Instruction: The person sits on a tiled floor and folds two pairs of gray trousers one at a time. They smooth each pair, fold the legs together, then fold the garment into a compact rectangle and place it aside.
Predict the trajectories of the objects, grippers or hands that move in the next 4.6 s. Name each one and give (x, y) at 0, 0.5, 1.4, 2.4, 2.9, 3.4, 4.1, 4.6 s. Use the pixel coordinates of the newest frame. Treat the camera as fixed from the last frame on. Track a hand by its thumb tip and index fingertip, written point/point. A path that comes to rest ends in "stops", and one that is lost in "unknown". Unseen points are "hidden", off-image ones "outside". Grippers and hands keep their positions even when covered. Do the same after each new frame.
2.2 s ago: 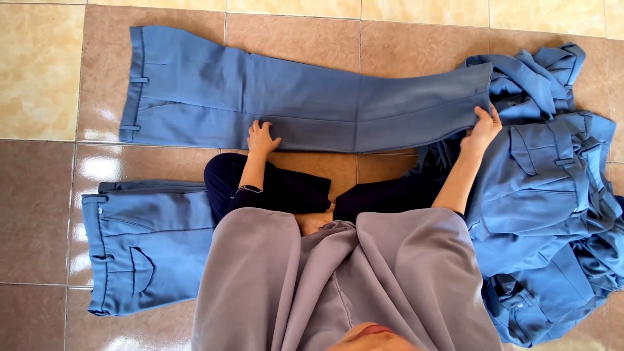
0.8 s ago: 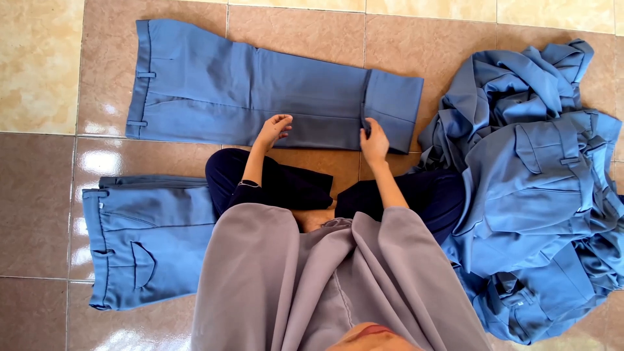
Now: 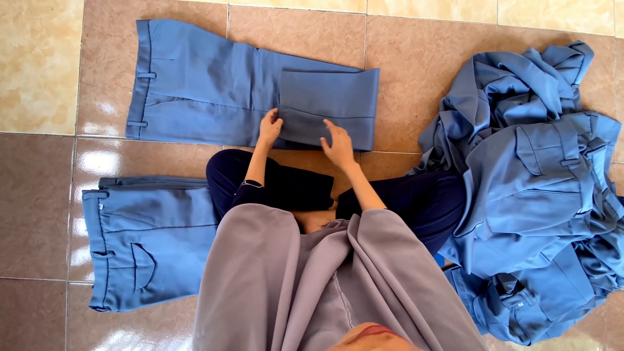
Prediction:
blue-gray trousers: (255, 95) (249, 94) (361, 107) (340, 106) (330, 103) (318, 102) (311, 98) (314, 93)
left hand: (281, 119)/(280, 108) (269, 126)/(250, 111) (281, 120)/(273, 111) (272, 111)/(267, 107) (290, 110)/(297, 114) (285, 117)/(283, 106) (295, 130)/(291, 134) (300, 132)/(284, 113)
right hand: (322, 138)/(324, 118) (352, 138)/(364, 130) (443, 108)/(444, 97) (377, 142)/(383, 123) (342, 119)/(349, 108) (290, 150)/(287, 126) (357, 123)/(368, 121) (339, 145)/(348, 155)

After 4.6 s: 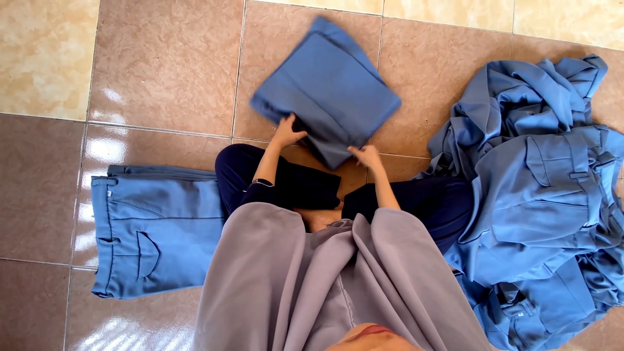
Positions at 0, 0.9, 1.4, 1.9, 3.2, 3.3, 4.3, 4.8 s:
blue-gray trousers: (326, 94) (337, 101) (338, 99) (337, 101) (339, 105) (343, 104) (347, 98) (346, 105)
left hand: (309, 133)/(294, 113) (307, 144)/(287, 131) (308, 123)/(294, 118) (301, 128)/(289, 124) (338, 135)/(323, 121) (343, 132)/(331, 120) (302, 129)/(291, 124) (294, 131)/(288, 125)
right hand: (347, 148)/(355, 158) (360, 152)/(370, 150) (364, 140)/(370, 139) (357, 140)/(365, 140) (362, 145)/(380, 126) (369, 139)/(386, 119) (365, 135)/(375, 124) (375, 146)/(385, 141)

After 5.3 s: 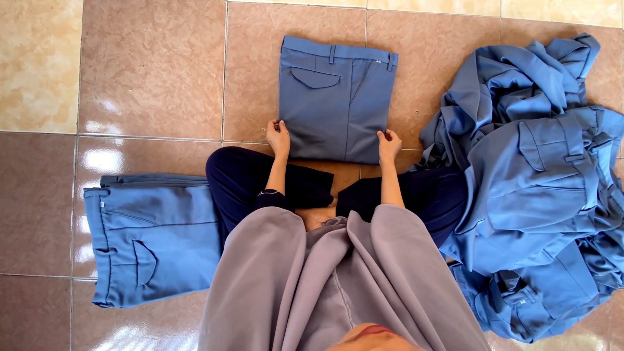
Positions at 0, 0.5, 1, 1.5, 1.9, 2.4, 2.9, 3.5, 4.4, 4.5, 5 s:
blue-gray trousers: (335, 101) (336, 101) (337, 117) (334, 118) (336, 125) (292, 108) (163, 180) (133, 260) (144, 245) (136, 250) (139, 249)
left hand: (280, 120)/(279, 120) (281, 122)/(280, 123) (307, 134)/(291, 127) (298, 117)/(291, 120) (299, 113)/(298, 120) (236, 125)/(238, 131) (121, 242)/(140, 237) (149, 294)/(160, 291) (143, 285)/(152, 283) (134, 291)/(150, 285) (139, 289)/(149, 286)
right hand: (378, 131)/(382, 129) (380, 132)/(383, 132) (370, 151)/(376, 142) (367, 122)/(377, 127) (375, 121)/(381, 122) (349, 101)/(360, 91) (218, 138)/(222, 113) (138, 218)/(141, 207) (178, 197)/(168, 188) (161, 211)/(133, 197) (164, 203)/(136, 193)

